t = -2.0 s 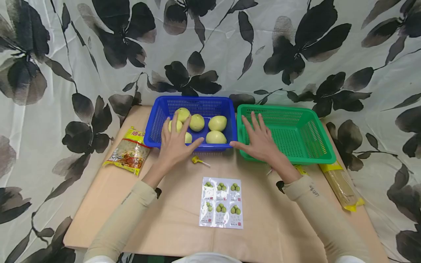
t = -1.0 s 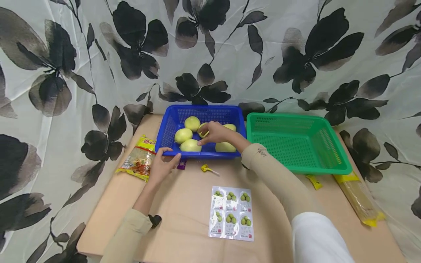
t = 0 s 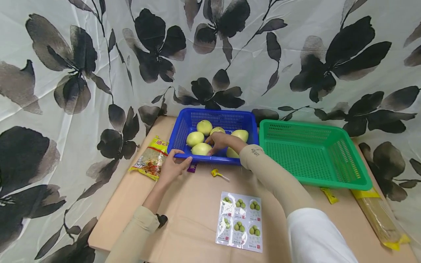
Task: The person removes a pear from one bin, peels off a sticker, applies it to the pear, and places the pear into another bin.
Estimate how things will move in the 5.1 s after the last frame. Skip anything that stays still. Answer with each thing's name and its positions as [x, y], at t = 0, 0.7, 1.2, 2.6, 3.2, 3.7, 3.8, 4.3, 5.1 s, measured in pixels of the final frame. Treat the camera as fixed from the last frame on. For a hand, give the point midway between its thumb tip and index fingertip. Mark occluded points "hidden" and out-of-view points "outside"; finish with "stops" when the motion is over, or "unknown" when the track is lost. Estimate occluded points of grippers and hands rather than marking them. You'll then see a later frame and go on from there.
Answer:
yellow-green pear: [201, 150] [200, 150] [202, 150] [238, 163] [247, 188] [250, 186] [251, 186] [253, 184] [255, 185]
left hand: [186, 156] [184, 156] [185, 156] [185, 156] [185, 157] [185, 157] [185, 157] [185, 157] [198, 158]
right hand: [205, 149] [203, 150] [205, 151] [241, 163] [250, 190] [254, 189] [255, 188] [258, 184] [261, 183]

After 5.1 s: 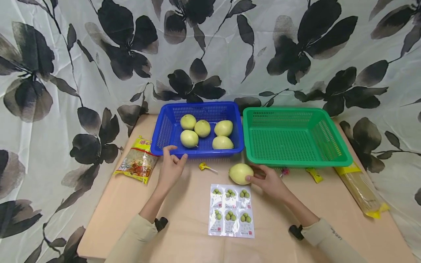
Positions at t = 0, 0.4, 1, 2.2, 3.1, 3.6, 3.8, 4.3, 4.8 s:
pear label sticker: [216, 196] [216, 196] [216, 196] [216, 197] [217, 210] [217, 215] [217, 205] [240, 176] [244, 173]
left hand: [182, 153] [209, 183] [210, 187] [211, 193] [212, 194] [212, 198] [212, 198] [217, 188] [237, 174]
right hand: [248, 172] [251, 181] [219, 193] [217, 197] [219, 209] [221, 211] [224, 203] [248, 178] [252, 174]

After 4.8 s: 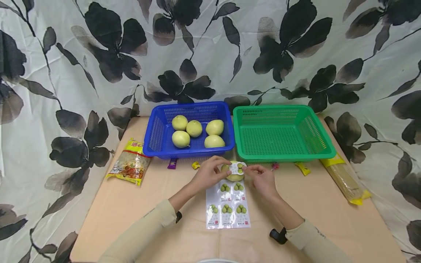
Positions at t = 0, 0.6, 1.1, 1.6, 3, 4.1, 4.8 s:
yellow-green pear: [234, 171] [234, 171] [234, 172] [234, 171] [233, 172] [236, 171] [250, 176]
pear label sticker: [237, 169] [236, 168] [236, 169] [236, 170] [235, 170] [238, 171] [254, 176]
left hand: [230, 170] [228, 170] [229, 170] [229, 171] [227, 172] [230, 161] [247, 157]
right hand: [244, 169] [244, 169] [244, 171] [243, 171] [246, 168] [240, 172] [257, 178]

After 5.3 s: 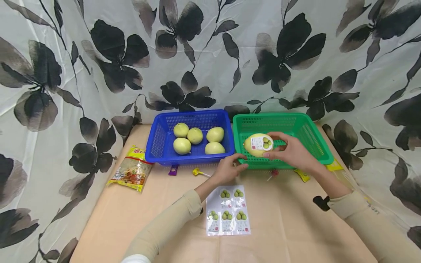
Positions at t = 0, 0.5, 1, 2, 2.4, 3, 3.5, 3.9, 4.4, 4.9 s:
yellow-green pear: [258, 145] [255, 137] [252, 146] [253, 158] stops
pear label sticker: [261, 143] [256, 134] [250, 144] [253, 157] [257, 159] stops
left hand: [247, 163] [248, 164] [246, 166] [246, 167] [246, 167] [196, 160] [166, 161] stops
right hand: [264, 146] [259, 137] [256, 145] [260, 159] [263, 159] [256, 140] [215, 134] [189, 140] [180, 149] [176, 148]

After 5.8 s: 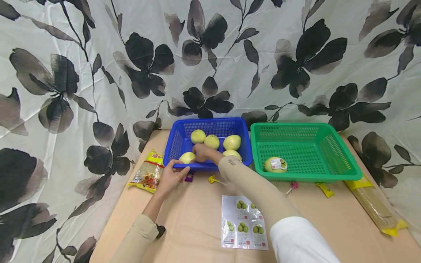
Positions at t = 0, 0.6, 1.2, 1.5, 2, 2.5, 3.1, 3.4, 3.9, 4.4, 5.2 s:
yellow-green pear: [187, 159] [187, 158] [188, 156] [190, 153] [206, 149] [226, 168] [242, 187] [247, 187] [251, 186] [250, 185] [252, 182]
right hand: [190, 159] [189, 158] [191, 157] [193, 152] [212, 148] [233, 168] [249, 188] [254, 189] [258, 187] [257, 185] [262, 186]

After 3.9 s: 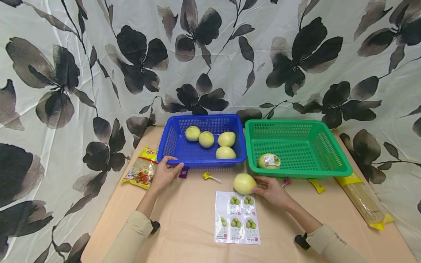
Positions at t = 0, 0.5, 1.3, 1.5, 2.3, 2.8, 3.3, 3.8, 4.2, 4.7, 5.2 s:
white sticker sheet: [237, 217] [237, 217] hidden hidden [236, 218] [235, 218] [237, 223] [238, 229] stops
pear label sticker: [235, 205] [235, 205] [235, 205] [235, 205] [235, 203] [237, 205] [245, 198] [248, 182] [247, 178] stops
right hand: [251, 184] [251, 182] [256, 183] [256, 187] [233, 201] [237, 202] [248, 194] [256, 182] [255, 179] stops

